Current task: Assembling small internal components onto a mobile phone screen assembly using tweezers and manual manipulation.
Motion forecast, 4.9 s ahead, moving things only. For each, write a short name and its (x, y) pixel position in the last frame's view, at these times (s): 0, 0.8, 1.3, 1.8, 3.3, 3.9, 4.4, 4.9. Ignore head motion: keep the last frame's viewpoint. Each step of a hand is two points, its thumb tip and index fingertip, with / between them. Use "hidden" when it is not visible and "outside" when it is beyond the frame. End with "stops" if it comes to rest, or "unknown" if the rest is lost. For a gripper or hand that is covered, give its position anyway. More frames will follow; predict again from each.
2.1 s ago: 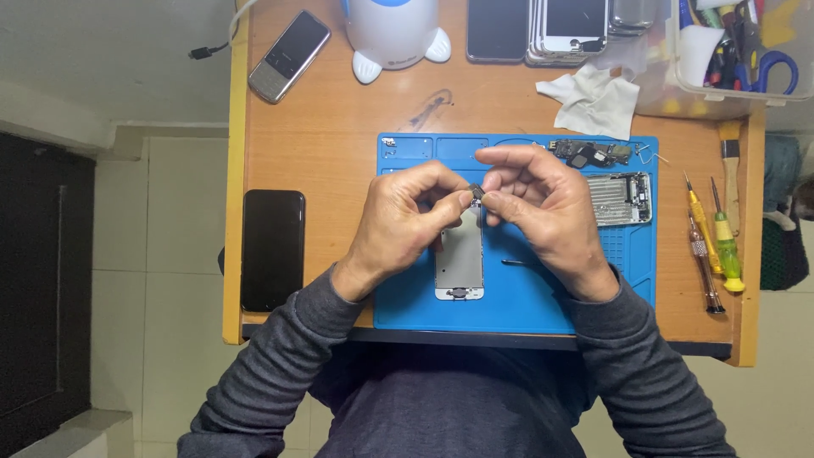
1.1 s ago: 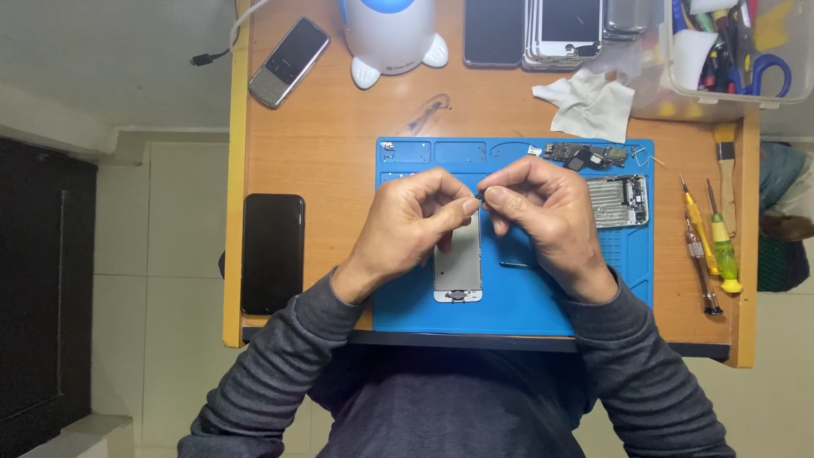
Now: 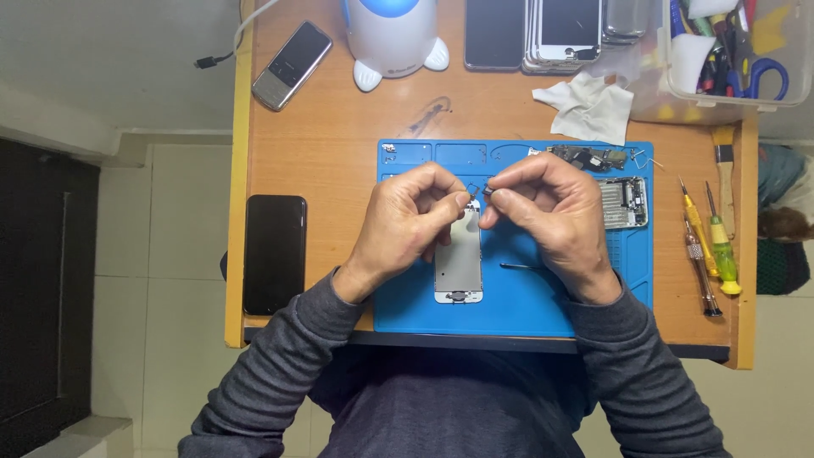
tiny black earpiece speaker: (488, 191) (490, 189) (481, 194) (481, 194) (479, 195) (472, 194) (469, 198) hidden
left hand: (462, 200)/(463, 206) (458, 196)/(461, 202) (466, 198)/(474, 199) (472, 199)/(480, 196) (467, 195)/(472, 193) (464, 195)/(465, 199) (462, 197)/(466, 199) (465, 203)/(468, 205)
right hand: (493, 195)/(491, 183) (493, 192)/(490, 182) (487, 194)/(484, 176) (488, 191)/(479, 188) (485, 199)/(482, 186) (473, 205)/(475, 181) (475, 197)/(471, 187) (472, 202)/(477, 194)

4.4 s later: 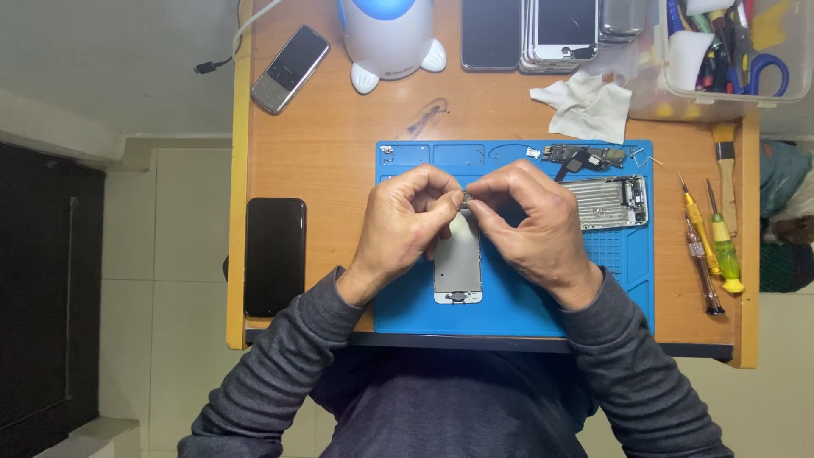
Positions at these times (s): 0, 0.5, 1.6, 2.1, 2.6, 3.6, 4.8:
small black flex cable assembly: (464, 200) (469, 201) (447, 207) (448, 206) (443, 206) hidden hidden
left hand: (460, 197)/(463, 199) (463, 203)/(466, 205) (433, 190)/(438, 189) (434, 196)/(439, 191) (445, 208)/(450, 194) (456, 201)/(451, 199) (455, 200)/(451, 204)
right hand: (473, 197)/(469, 186) (470, 202)/(475, 194) (470, 210)/(473, 202) (470, 206)/(468, 201) (465, 204)/(469, 198) (516, 252)/(521, 248) (540, 266)/(546, 260)

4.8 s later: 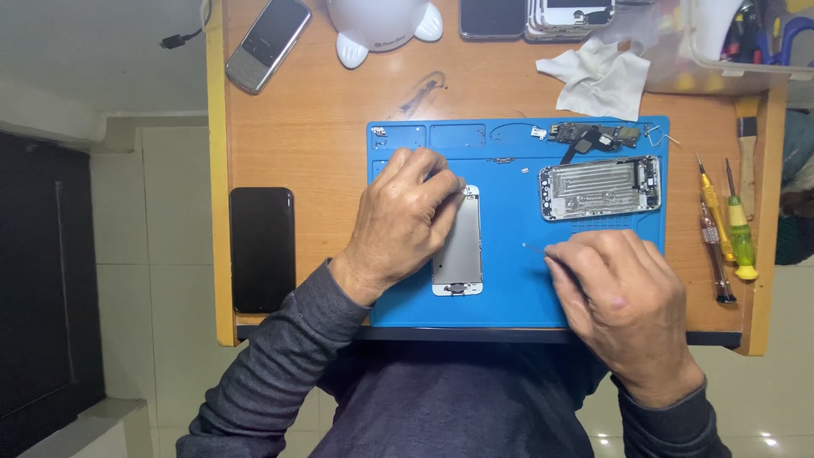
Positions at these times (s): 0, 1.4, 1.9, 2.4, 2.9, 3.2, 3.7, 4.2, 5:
metal tweezers: hidden (576, 263) (612, 255) (612, 255) (612, 255) (612, 255) (612, 255) (612, 255) (585, 261)
left hand: (457, 188)/(453, 192) (436, 243)/(432, 239) (436, 240)/(436, 232) (436, 246)/(440, 241) (431, 249)/(442, 241) (453, 267)/(450, 256) (432, 248)/(443, 226) (440, 233)/(456, 189) (432, 212)/(456, 193)
right hand: (549, 257)/(555, 252) (598, 262)/(573, 249) (480, 199)/(483, 182) (462, 187)/(466, 181) (462, 188)/(468, 187) (461, 190)/(468, 188) (462, 196)/(467, 187) (467, 192)/(467, 190) (589, 265)/(593, 257)

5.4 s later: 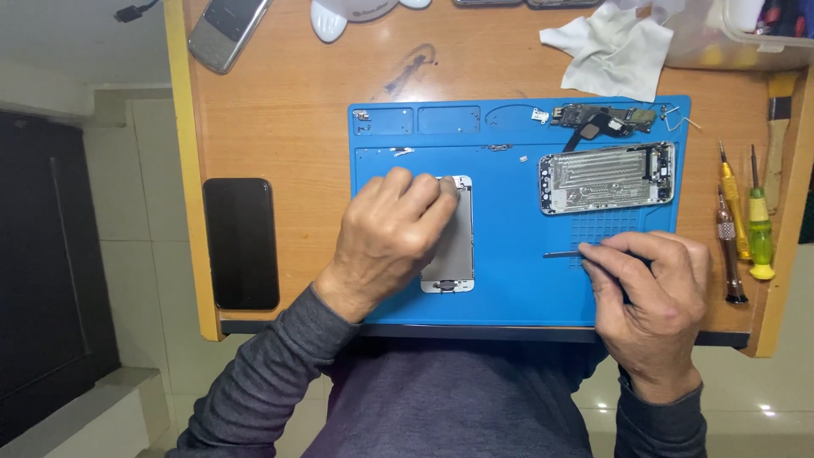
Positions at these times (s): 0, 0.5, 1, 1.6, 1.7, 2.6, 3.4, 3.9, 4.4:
metal tweezers: (580, 253) (578, 254) (578, 254) (581, 270) (581, 271) (578, 272) (574, 271) (574, 271) (629, 311)
left hand: (439, 178)/(441, 193) (454, 179)/(446, 175) (453, 176)/(441, 186) (444, 181)/(442, 179) (444, 181)/(444, 177) (450, 181)/(446, 179) (449, 184)/(443, 178) stops
right hand: (587, 254)/(585, 247) (586, 254)/(584, 246) (586, 252)/(583, 244) (593, 261)/(583, 258) (592, 263)/(583, 259) (586, 264)/(580, 260) (581, 263)/(577, 260) (582, 265)/(577, 259) (630, 301)/(642, 295)

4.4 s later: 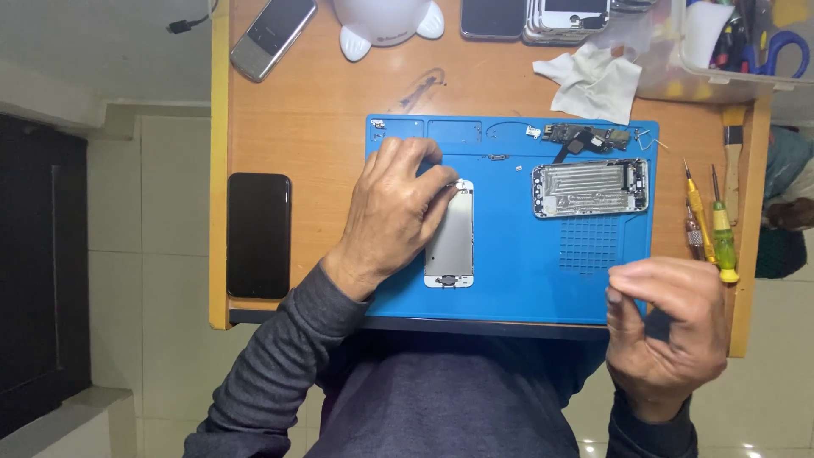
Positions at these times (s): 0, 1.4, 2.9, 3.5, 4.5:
metal tweezers: (613, 290) (607, 287) (522, 179) (515, 185) (519, 196)
right hand: (614, 284)/(624, 279) (597, 281)/(602, 270) (494, 180)/(484, 174) (486, 182)/(475, 175) (490, 190)/(478, 187)

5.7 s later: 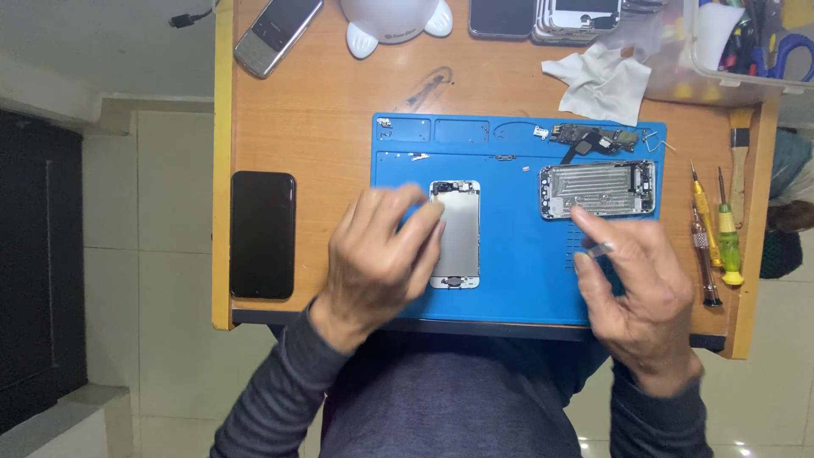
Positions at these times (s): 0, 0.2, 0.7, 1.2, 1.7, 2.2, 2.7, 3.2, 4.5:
metal tweezers: (599, 251) (575, 266) (507, 263) stops
left hand: (438, 216)/(436, 207) (442, 253)/(440, 241) (433, 281)/(433, 270) (442, 210)/(431, 184) (452, 195)/(447, 179) (451, 191)/(445, 184) (448, 193)/(444, 181) (442, 197)/(458, 175) (469, 183)/(462, 182)
right hand: (581, 254)/(582, 214) (577, 279)/(573, 247) (594, 270)/(594, 248) (597, 233)/(593, 225) (478, 187)/(477, 175) (469, 189)/(472, 178) (463, 188)/(469, 180) (464, 184)/(471, 182) (512, 175)/(504, 166)

